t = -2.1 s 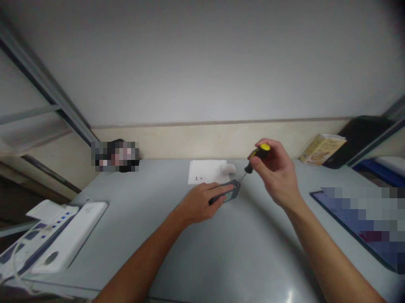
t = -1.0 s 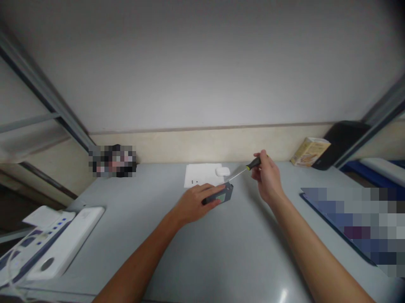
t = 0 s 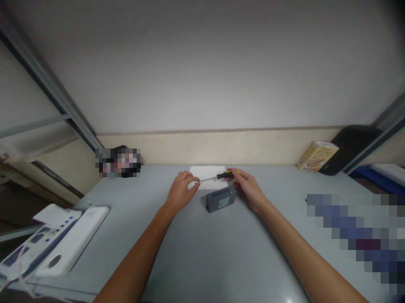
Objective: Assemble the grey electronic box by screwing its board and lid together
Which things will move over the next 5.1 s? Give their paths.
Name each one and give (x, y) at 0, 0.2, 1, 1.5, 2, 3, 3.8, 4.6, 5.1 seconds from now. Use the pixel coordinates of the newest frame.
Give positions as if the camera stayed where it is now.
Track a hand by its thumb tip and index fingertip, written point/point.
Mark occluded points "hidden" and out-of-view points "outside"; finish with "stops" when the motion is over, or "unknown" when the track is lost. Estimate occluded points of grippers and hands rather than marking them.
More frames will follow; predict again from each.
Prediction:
black and yellow screwdriver: (221, 176) (221, 176) (221, 175) (223, 174) (232, 168) (235, 180) (231, 180) (219, 176) (216, 179)
left hand: (198, 183)/(200, 181) (198, 182)/(199, 182) (199, 182)/(198, 182) (199, 181)/(199, 182) (201, 178)/(201, 176) (213, 201)/(216, 192) (214, 200)/(217, 192) (189, 178)/(193, 179) (191, 183)/(195, 182)
right hand: (232, 169)/(226, 170) (233, 168)/(226, 170) (234, 167)/(227, 169) (237, 167)/(229, 169) (248, 161)/(239, 162) (245, 165)/(239, 169) (234, 166)/(235, 167) (231, 170)/(224, 171) (227, 172)/(220, 174)

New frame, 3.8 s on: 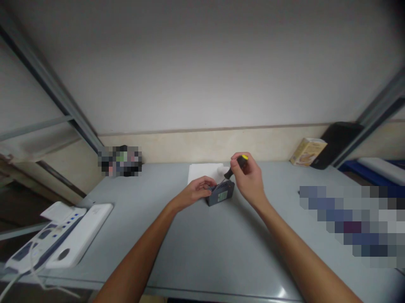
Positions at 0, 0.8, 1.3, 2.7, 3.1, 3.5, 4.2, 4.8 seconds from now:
black and yellow screwdriver: (229, 173) (218, 172) (215, 175) (217, 173) (218, 172) (229, 164) (237, 161) (241, 159)
small black screw: hidden (196, 181) (196, 181) (196, 178) (198, 177) (207, 168) (213, 163) (216, 159)
left hand: (213, 193)/(216, 186) (189, 174)/(194, 175) (191, 179)/(195, 179) (194, 179)/(197, 179) (198, 179)/(200, 178) (214, 191)/(216, 180) (217, 188)/(215, 189) (220, 208)/(221, 192)
right hand: (231, 160)/(233, 162) (229, 165)/(223, 168) (225, 167)/(219, 170) (228, 165)/(221, 168) (231, 164)/(223, 166) (243, 158)/(234, 160) (254, 155)/(243, 157) (258, 153)/(247, 154)

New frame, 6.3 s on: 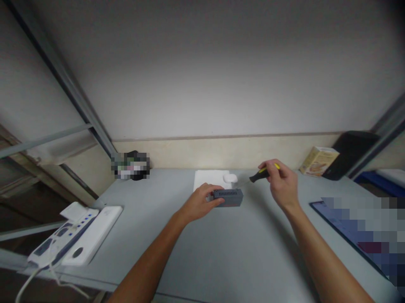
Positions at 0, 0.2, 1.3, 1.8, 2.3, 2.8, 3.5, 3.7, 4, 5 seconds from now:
black and yellow screwdriver: (255, 178) (261, 174) (263, 175) (253, 178) (253, 178) (253, 179) (258, 176) (263, 174) (261, 176) (251, 174)
right hand: (267, 162)/(260, 169) (278, 158)/(268, 166) (277, 158)/(268, 167) (267, 161)/(258, 169) (267, 161)/(258, 169) (267, 161)/(257, 170) (275, 159)/(265, 167) (281, 157)/(271, 164) (273, 159)/(267, 166) (262, 163)/(257, 154)

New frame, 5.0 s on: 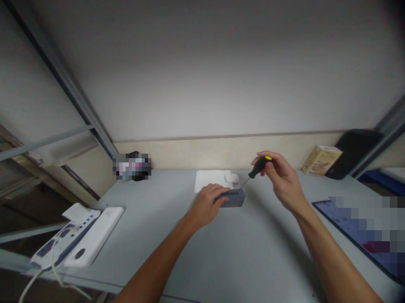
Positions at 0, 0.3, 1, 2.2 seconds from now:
black and yellow screwdriver: (253, 173) (261, 174) (233, 175) (223, 181)
left hand: (228, 198)/(233, 191) (225, 198)/(237, 192) (208, 183)/(217, 176) (202, 188)/(203, 187)
right hand: (265, 162)/(259, 154) (265, 158)/(265, 164) (244, 169)/(239, 171) (236, 174)/(227, 177)

